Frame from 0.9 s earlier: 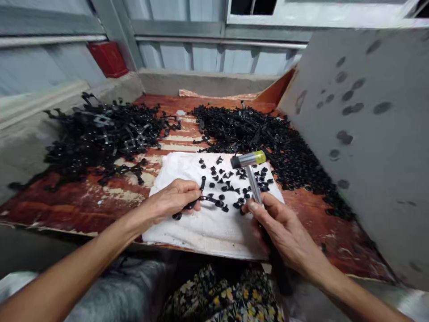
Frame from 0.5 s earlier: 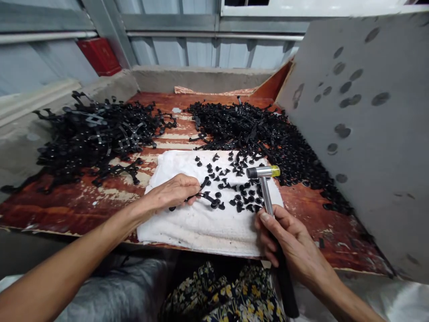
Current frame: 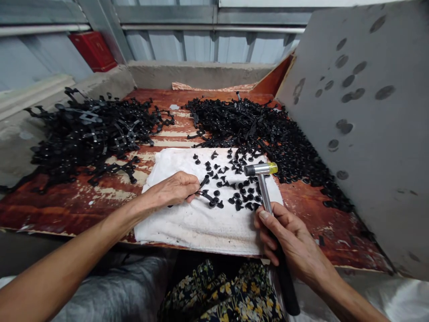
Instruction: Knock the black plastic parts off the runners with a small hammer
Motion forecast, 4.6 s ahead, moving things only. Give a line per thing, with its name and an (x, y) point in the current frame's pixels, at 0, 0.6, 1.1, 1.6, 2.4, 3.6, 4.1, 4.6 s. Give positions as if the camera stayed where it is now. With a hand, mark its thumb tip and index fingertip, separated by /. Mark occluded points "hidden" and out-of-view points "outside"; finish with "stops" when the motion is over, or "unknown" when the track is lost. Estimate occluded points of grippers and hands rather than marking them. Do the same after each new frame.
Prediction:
small hammer with yellow and black head: (267, 207) (261, 207) (225, 181) (228, 172) hidden hidden (309, 205) (316, 214)
black plastic runner: (198, 191) (197, 190) (195, 190) (196, 191) (166, 164) hidden hidden hidden
black plastic runner: hidden hidden hidden hidden hidden (204, 134) (217, 133) (225, 197)
left hand: (202, 188)/(190, 199) (201, 188)/(189, 196) (200, 189)/(189, 195) (199, 190)/(188, 196) (165, 158)/(161, 167) (215, 125)/(213, 124) (228, 127)/(225, 120) (247, 189)/(243, 187)
right hand: (256, 210)/(259, 221) (256, 211)/(248, 206) (246, 201)/(225, 174) (249, 201)/(224, 172) unknown

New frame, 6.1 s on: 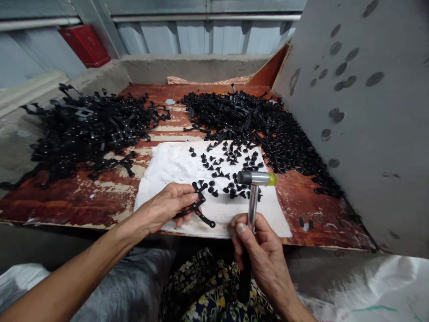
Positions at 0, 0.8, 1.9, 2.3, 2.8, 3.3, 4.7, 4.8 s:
small hammer with yellow and black head: (251, 220) (258, 220) (233, 189) (230, 191) (232, 191) (243, 214) (258, 213) (258, 214)
black plastic runner: (196, 206) (198, 203) (196, 200) (197, 199) (197, 198) (187, 205) (205, 211) (205, 211)
left hand: (210, 197)/(199, 207) (212, 192)/(199, 203) (201, 192)/(195, 201) (201, 192)/(195, 201) (204, 193)/(195, 200) (197, 203)/(181, 210) (211, 207)/(197, 215) (211, 206)/(196, 215)
right hand: (236, 220)/(235, 226) (244, 219)/(242, 224) (259, 221)/(235, 187) (258, 223)/(231, 188) (259, 222)/(232, 188) (255, 232)/(237, 200) (261, 226)/(253, 198) (261, 226)/(253, 198)

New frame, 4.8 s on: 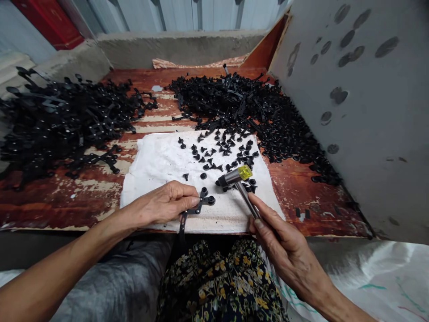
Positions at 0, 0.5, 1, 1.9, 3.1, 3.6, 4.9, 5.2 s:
small hammer with yellow and black head: (252, 207) (252, 208) (252, 207) (252, 207) hidden (236, 191) (259, 197) (258, 198)
black plastic runner: (194, 207) (194, 207) (192, 205) (192, 205) (188, 205) (195, 209) (181, 189) (178, 185)
left hand: (201, 202)/(185, 212) (200, 201)/(186, 212) (199, 202)/(184, 210) (199, 203)/(183, 209) (195, 203)/(180, 206) (201, 207)/(186, 213) (191, 179)/(188, 182) (192, 174)/(188, 180)

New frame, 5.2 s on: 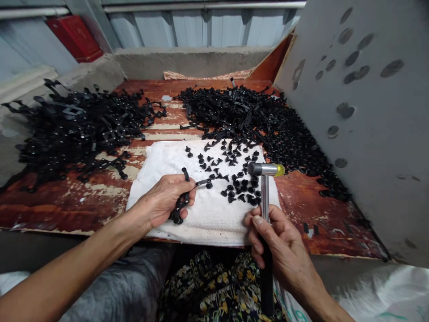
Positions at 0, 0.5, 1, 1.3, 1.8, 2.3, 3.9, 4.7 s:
small hammer with yellow and black head: (265, 211) (265, 210) (264, 211) (264, 211) (243, 202) (234, 183) (256, 200) (255, 199)
black plastic runner: (186, 194) (186, 194) (186, 194) (186, 193) (185, 192) (186, 193) (173, 179) (181, 196)
left hand: (199, 184)/(195, 190) (198, 184)/(195, 191) (201, 185)/(196, 192) (199, 183)/(196, 190) (202, 185)/(192, 188) (201, 187)/(191, 188) (190, 175)/(182, 176) (199, 189)/(181, 202)
right hand: (253, 213)/(252, 216) (253, 214)/(252, 217) (252, 213)/(252, 218) (252, 213)/(252, 217) (250, 219)/(236, 186) (256, 218)/(232, 180) (258, 208)/(250, 183) (257, 207)/(251, 183)

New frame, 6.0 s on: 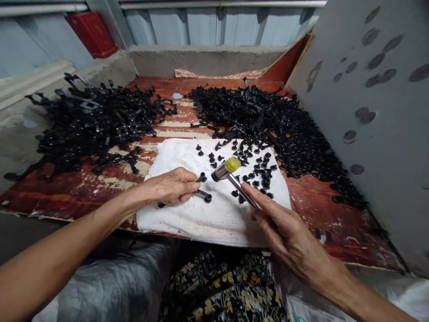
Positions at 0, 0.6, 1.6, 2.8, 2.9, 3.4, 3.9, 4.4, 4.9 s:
small hammer with yellow and black head: (246, 196) (227, 171) hidden (336, 189) (347, 189) (363, 206) (375, 216) (377, 215) (381, 214)
black plastic runner: (193, 191) (193, 190) (176, 176) hidden hidden hidden hidden hidden hidden
black plastic runner: hidden hidden hidden (257, 111) (276, 131) (323, 182) (349, 186) (353, 179) (347, 178)
left hand: (210, 188)/(188, 194) (209, 188)/(186, 198) (187, 169)/(178, 179) (253, 110)/(250, 107) (271, 130)/(268, 126) (326, 169)/(316, 173) (376, 210)/(351, 204) (354, 175)/(341, 172) (383, 157)/(340, 165)
right hand: (256, 213)/(238, 184) (248, 200)/(222, 168) unknown

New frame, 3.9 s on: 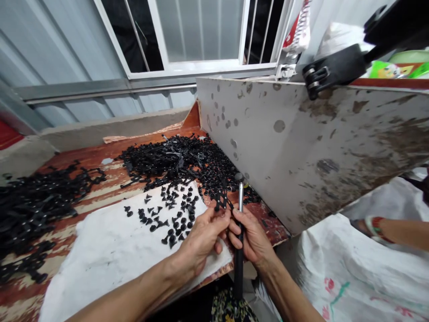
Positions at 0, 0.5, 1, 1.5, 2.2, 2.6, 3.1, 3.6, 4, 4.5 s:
small hammer with yellow and black head: (240, 216) (240, 215) (239, 214) (239, 216) (228, 218) (223, 219) stops
black plastic runner: (222, 202) (219, 198) (212, 201) (215, 214) (143, 249) (130, 254) stops
left hand: (234, 214)/(229, 214) (218, 195)/(212, 196) (217, 183)/(210, 192) (217, 196)/(213, 210) (158, 227)/(151, 241) (145, 233)/(135, 248) (146, 232)/(136, 246) (146, 231)/(136, 249) stops
right hand: (231, 209)/(232, 211) (230, 213)/(232, 213) (234, 214)/(231, 213) (227, 217)/(232, 214) (222, 221)/(224, 222) (218, 222)/(221, 223) stops

